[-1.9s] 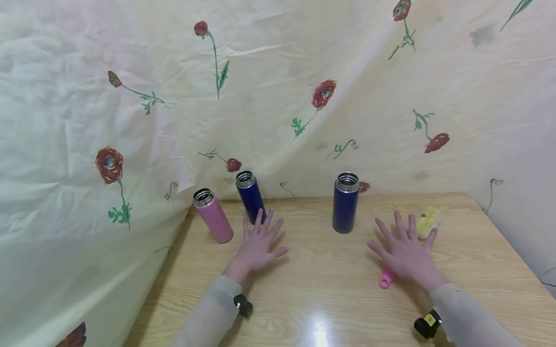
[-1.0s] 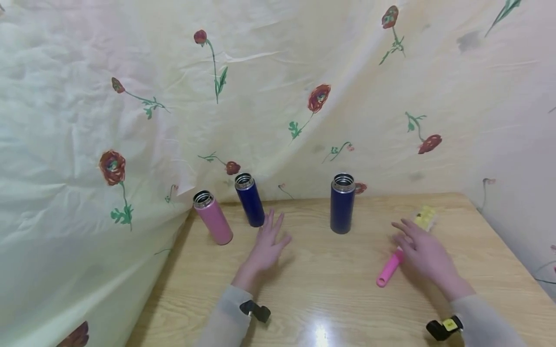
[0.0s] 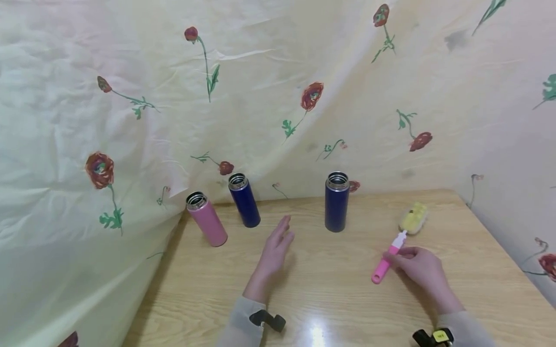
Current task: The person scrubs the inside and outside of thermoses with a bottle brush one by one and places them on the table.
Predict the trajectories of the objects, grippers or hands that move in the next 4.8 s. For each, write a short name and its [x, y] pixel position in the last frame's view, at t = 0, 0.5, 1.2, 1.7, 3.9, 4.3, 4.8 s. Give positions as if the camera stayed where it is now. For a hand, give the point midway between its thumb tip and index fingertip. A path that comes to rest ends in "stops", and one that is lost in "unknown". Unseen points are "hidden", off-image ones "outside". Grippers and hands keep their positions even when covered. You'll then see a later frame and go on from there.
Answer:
pink-handled bottle brush with yellow sponge: [399, 242] [399, 242] [399, 242] [398, 242] [430, 173] [417, 161] [399, 155]
left hand: [300, 224] [302, 227] [302, 229] [301, 230] [347, 192] stops
right hand: [402, 252] [400, 255] [399, 253] [399, 253] [458, 168] [442, 155] [424, 141]

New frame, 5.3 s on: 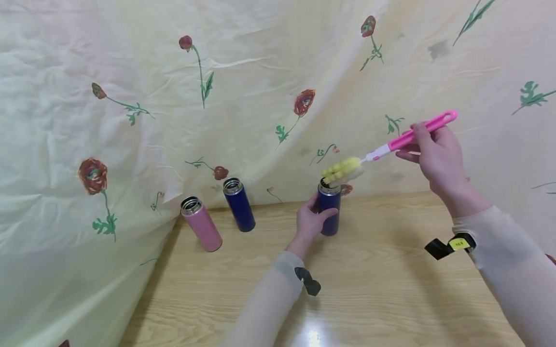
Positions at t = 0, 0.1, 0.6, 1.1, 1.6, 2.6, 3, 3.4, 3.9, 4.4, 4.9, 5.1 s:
pink-handled bottle brush with yellow sponge: [387, 149] [385, 147] [372, 143] [357, 141] [361, 145] [343, 155] [333, 177] [330, 185] [330, 198] [325, 221] stops
dark blue thermos: [328, 207] [329, 207] [329, 208] [329, 208] [329, 209] [329, 207] [329, 207] [329, 207] [318, 214] [308, 229] stops
left hand: [337, 198] [337, 199] [337, 199] [337, 200] [337, 200] [336, 199] [337, 198] [338, 198] [328, 211] [318, 230] stops
right hand: [422, 125] [422, 118] [412, 98] [381, 94] [386, 110] [356, 127] [336, 151] [334, 166] [343, 179] [350, 208] [342, 217] [346, 216]

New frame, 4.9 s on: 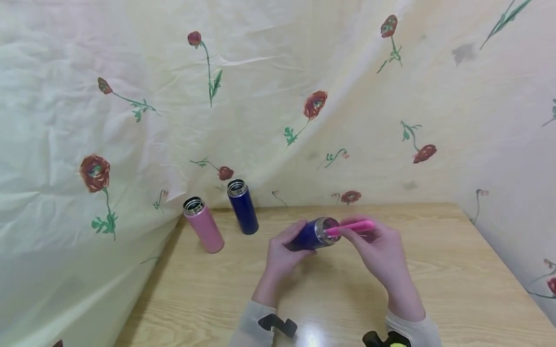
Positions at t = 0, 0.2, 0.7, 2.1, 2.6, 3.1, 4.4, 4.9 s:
pink-handled bottle brush with yellow sponge: [330, 232] [333, 232] [352, 231] [366, 226] [330, 235] [328, 239] [354, 230] [361, 231]
dark blue thermos: [311, 235] [313, 236] [309, 240] [297, 231] [310, 239] [309, 245] [300, 242] [293, 244]
left hand: [319, 237] [321, 239] [318, 241] [312, 235] [316, 240] [316, 247] [308, 243] [302, 244]
right hand: [351, 227] [354, 226] [384, 225] [412, 214] [357, 230] [357, 236] [398, 220] [408, 221]

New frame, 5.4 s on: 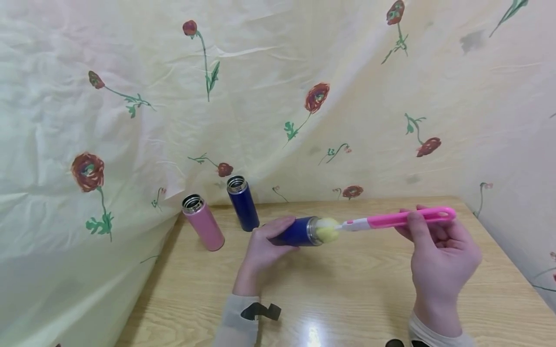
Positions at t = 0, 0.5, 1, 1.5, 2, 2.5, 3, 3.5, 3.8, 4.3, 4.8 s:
pink-handled bottle brush with yellow sponge: [372, 223] [358, 223] [344, 232] [323, 237] [334, 229] [353, 226] [367, 227] [367, 227] [362, 226] [349, 225] [329, 231]
dark blue thermos: [293, 232] [291, 231] [296, 236] [303, 239] [301, 236] [299, 235] [294, 238] [289, 230] [292, 231] [297, 232] [311, 237]
left hand: [305, 235] [303, 234] [304, 238] [310, 242] [308, 237] [307, 236] [305, 238] [301, 233] [303, 233] [305, 234] [318, 238]
right hand: [422, 212] [403, 217] [383, 229] [351, 235] [372, 221] [399, 216] [417, 216] [416, 222] [410, 217] [383, 221] [350, 229]

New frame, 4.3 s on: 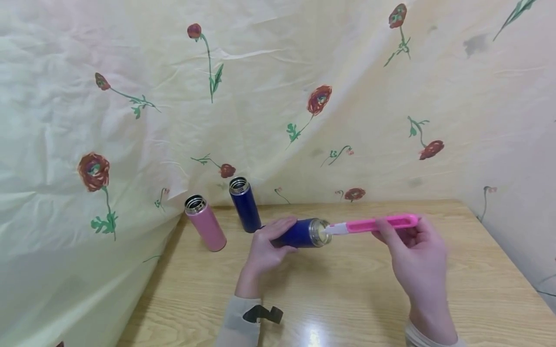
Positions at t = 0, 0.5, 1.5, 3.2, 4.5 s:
pink-handled bottle brush with yellow sponge: [350, 227] [331, 233] [361, 229] [442, 218] [395, 218]
dark blue thermos: [298, 233] [312, 238] [312, 243] [289, 234] [297, 239]
left hand: [307, 235] [320, 240] [320, 245] [296, 237] [303, 240]
right hand: [384, 224] [351, 231] [401, 216] [521, 220] [458, 213]

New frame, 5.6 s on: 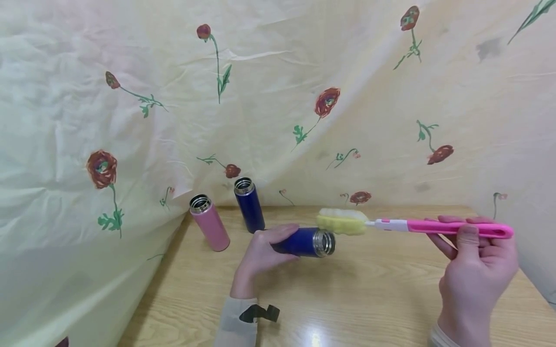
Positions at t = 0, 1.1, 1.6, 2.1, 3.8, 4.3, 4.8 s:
pink-handled bottle brush with yellow sponge: [411, 226] [404, 233] [400, 237] [398, 239] hidden hidden [388, 214]
dark blue thermos: [301, 242] [293, 230] [295, 231] [295, 233] [302, 233] [307, 235] [312, 243]
left hand: [307, 244] [299, 233] [300, 234] [303, 236] [309, 221] [312, 223] [318, 227]
right hand: [477, 220] [460, 220] [454, 221] [462, 222] unknown

